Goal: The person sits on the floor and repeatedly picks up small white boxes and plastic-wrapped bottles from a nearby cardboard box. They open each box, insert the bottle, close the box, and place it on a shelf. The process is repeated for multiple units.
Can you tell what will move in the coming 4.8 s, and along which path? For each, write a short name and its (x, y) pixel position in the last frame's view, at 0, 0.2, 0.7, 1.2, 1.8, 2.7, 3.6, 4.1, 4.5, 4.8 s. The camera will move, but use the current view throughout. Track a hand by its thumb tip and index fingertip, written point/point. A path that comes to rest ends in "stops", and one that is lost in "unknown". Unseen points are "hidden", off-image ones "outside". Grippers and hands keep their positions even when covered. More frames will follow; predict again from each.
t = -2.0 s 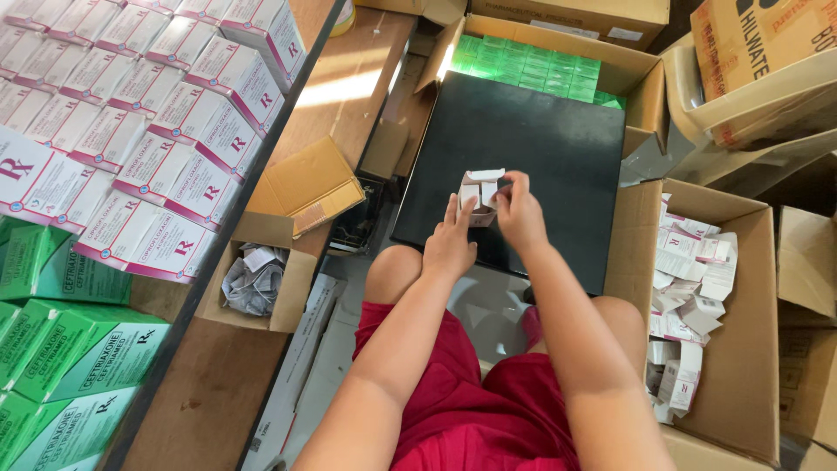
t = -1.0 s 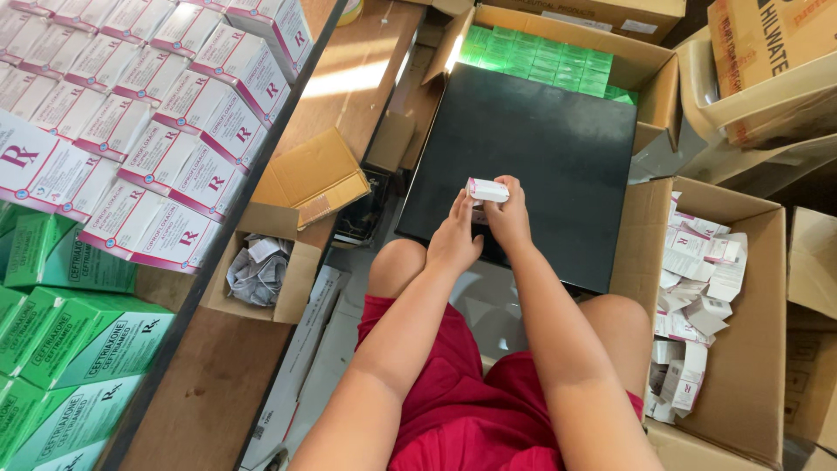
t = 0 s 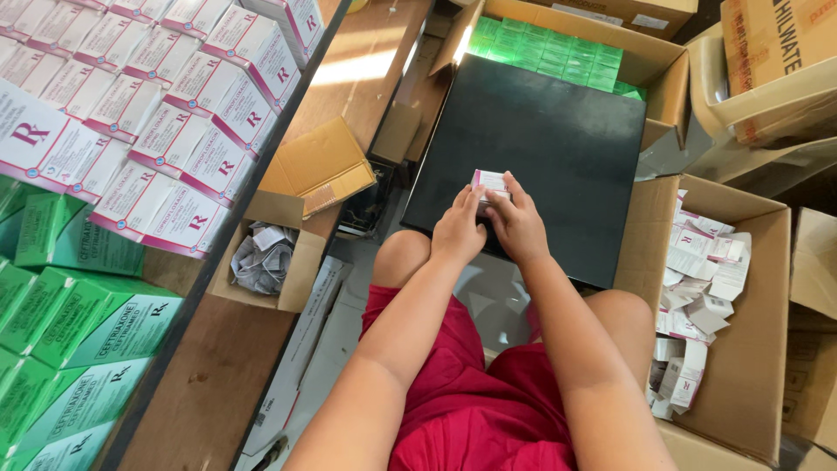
white and pink medicine box: (489, 188) (495, 190) (491, 223) outside outside hidden hidden hidden hidden hidden
left hand: (482, 228)/(480, 188) (489, 226)/(486, 192) (494, 240)/(477, 228) (269, 11)/outside outside (571, 344)/(617, 300) (633, 378)/(626, 369) (626, 388)/(619, 381) (628, 390)/(624, 385) (640, 406)/(636, 400)
right hand: (494, 211)/(492, 193) (493, 212)/(494, 196) (545, 261)/(549, 243) (517, 266)/(517, 251) (546, 264)/(545, 251) (612, 357)/(610, 341) (551, 467)/(554, 465) outside outside outside

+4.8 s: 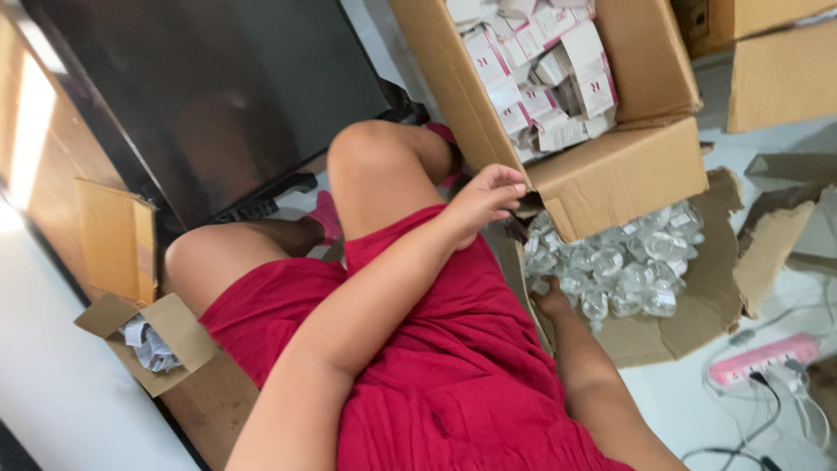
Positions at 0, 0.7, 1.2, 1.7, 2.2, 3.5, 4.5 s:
clear plastic bottle: hidden (529, 242) (273, 124) (283, 115) (287, 118) (243, 160) (243, 160)
white and pink medicine box: hidden hidden hidden hidden hidden (168, 283) (275, 248)
left hand: (521, 190)/(521, 182) (543, 199)/(551, 187) (318, 127)/(271, 92) (331, 138)/(308, 110) (333, 143)/(316, 111) (170, 243)/(191, 202) (303, 235)/(299, 203)
right hand: (523, 288)/(545, 268) (532, 253)/(543, 206) (514, 237)/(513, 209) (530, 87)/(536, 52) (545, 37)/(554, 21) (330, 228)/(314, 209) (328, 224)/(312, 211)

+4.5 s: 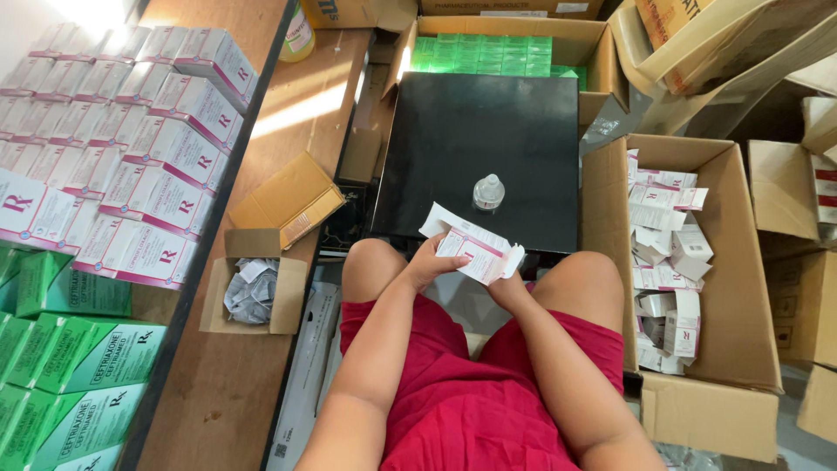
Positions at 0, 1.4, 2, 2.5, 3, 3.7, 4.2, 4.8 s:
white and pink medicine box: (473, 250) (520, 225) (487, 244) (512, 227) (570, 231) (542, 229) (536, 220) (520, 230)
folded white paper leaflet: hidden (431, 205) hidden hidden (476, 257) (472, 263) (467, 259) (457, 249)
left hand: (465, 261)/(467, 242) (406, 227)/(400, 229) (491, 283)/(455, 222) (489, 257)/(485, 233) (487, 265)/(488, 230) (483, 267)/(486, 250) (482, 268)/(468, 221) (461, 252)/(466, 236)
right hand: (473, 268)/(469, 253) (525, 251)/(512, 229) (502, 263)/(482, 254) (490, 260)/(490, 246) (489, 251)/(498, 240) (526, 269)/(540, 234) (536, 239)/(531, 225) (521, 234)/(519, 223)

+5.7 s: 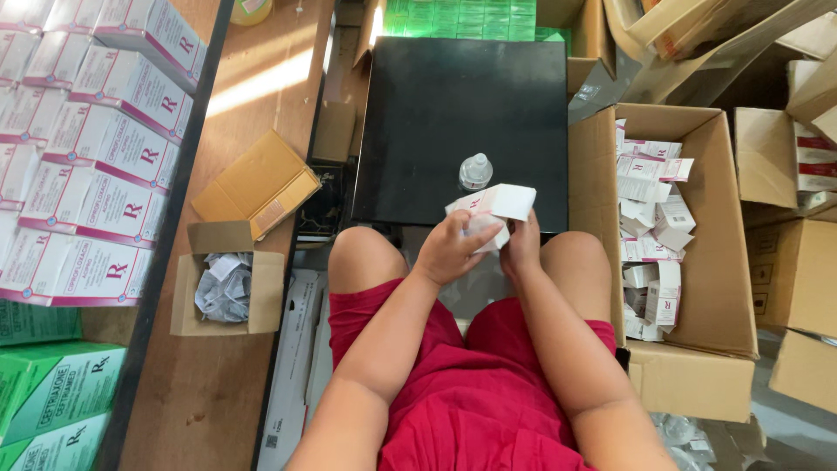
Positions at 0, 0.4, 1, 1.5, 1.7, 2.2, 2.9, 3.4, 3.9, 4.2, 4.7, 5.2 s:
clear plastic bottle: (475, 171) (475, 171) (475, 171) (475, 171) (475, 171) (475, 171) (475, 171) (475, 171) (475, 171) (475, 171) (481, 180) (435, 232)
white and pink medicine box: (489, 215) (469, 229) (475, 253) (480, 253) (479, 252) (471, 254) (451, 216) (503, 202) (513, 172) (524, 178) stops
folded white paper leaflet: hidden hidden (450, 232) (448, 229) (449, 229) (445, 231) (433, 232) (440, 220) (441, 232) (460, 247) (469, 269) (469, 254)
left hand: (485, 252)/(500, 227) (471, 241)/(456, 200) (471, 245)/(460, 214) (479, 252)/(455, 207) (481, 251)/(461, 197) (474, 248)/(464, 203) (430, 199)/(445, 204) (431, 206)/(432, 204) (444, 232)/(445, 213) (467, 237)/(460, 211) (488, 193)/(478, 164) (433, 241)/(423, 205)
right hand: (518, 206)/(509, 199) (495, 215)/(489, 204) (495, 210)/(487, 189) (486, 212)/(484, 205) (491, 210)/(491, 207) (497, 218)/(494, 216) (466, 236)/(473, 197) (521, 201)/(523, 190) (512, 191)/(543, 182) (469, 259)/(479, 236) (458, 271)/(470, 258) (472, 241)/(467, 229)

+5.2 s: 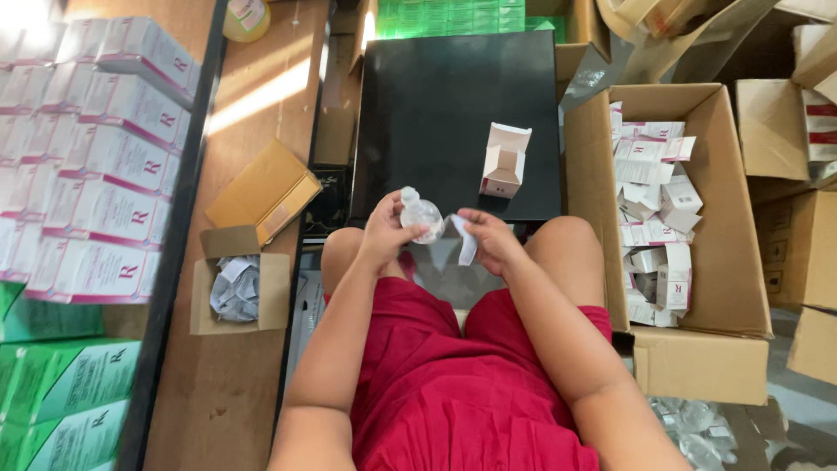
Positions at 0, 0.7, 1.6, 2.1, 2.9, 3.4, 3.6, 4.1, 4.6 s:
clear plastic bottle: (421, 218) (444, 240) (487, 221) (527, 209) (429, 197) (441, 170) (440, 165) stops
white and pink medicine box: (504, 164) (504, 164) (504, 164) (509, 158) (443, 174) (444, 168) (443, 166) stops
folded white paper leaflet: (464, 239) (464, 253) (486, 235) (520, 218) (432, 207) hidden hidden hidden hidden
left hand: (423, 228)/(412, 194) (458, 260)/(420, 215) (472, 257)/(458, 231) (497, 191)/(513, 145) (454, 196)/(423, 178) (444, 187)/(424, 166) stops
right hand: (466, 226)/(460, 215) (478, 224)/(460, 219) (469, 240)/(490, 211) (530, 219)/(527, 209) (436, 215)/(439, 182) (437, 191)/(458, 159) (436, 187)/(457, 154) (433, 179)/(468, 154) (433, 179)/(462, 157)

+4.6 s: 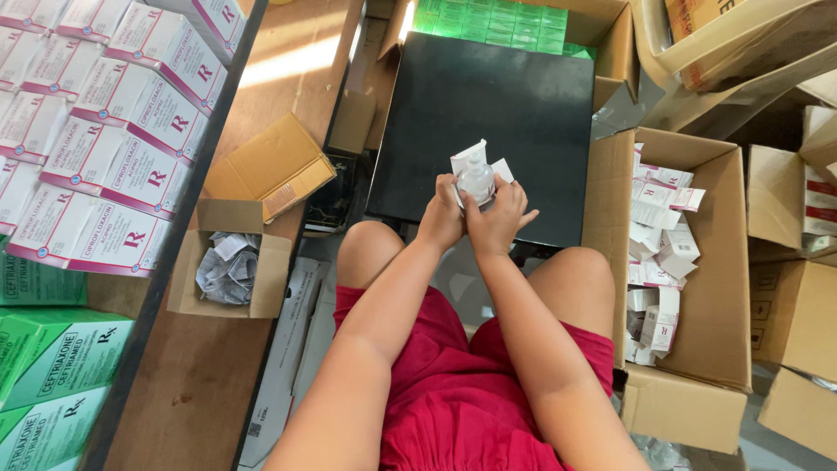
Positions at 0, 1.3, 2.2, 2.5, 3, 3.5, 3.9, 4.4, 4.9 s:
white and pink medicine box: (476, 181) (480, 192) (481, 190) (482, 190) (479, 195) (482, 191) (475, 200) outside outside
left hand: (471, 203)/(452, 180) (476, 204)/(454, 179) (477, 212)/(461, 189) (476, 213)/(462, 192) (472, 215)/(462, 166) (474, 214)/(479, 177) (471, 216)/(476, 184) outside outside
right hand: (462, 196)/(494, 178) (464, 208)/(483, 179) (483, 197)/(488, 189) (506, 187)/(507, 182) (485, 202)/(488, 179) (487, 215)/(483, 200) (494, 225)/(507, 194) (488, 229)/(492, 205) (487, 227)/(490, 208)

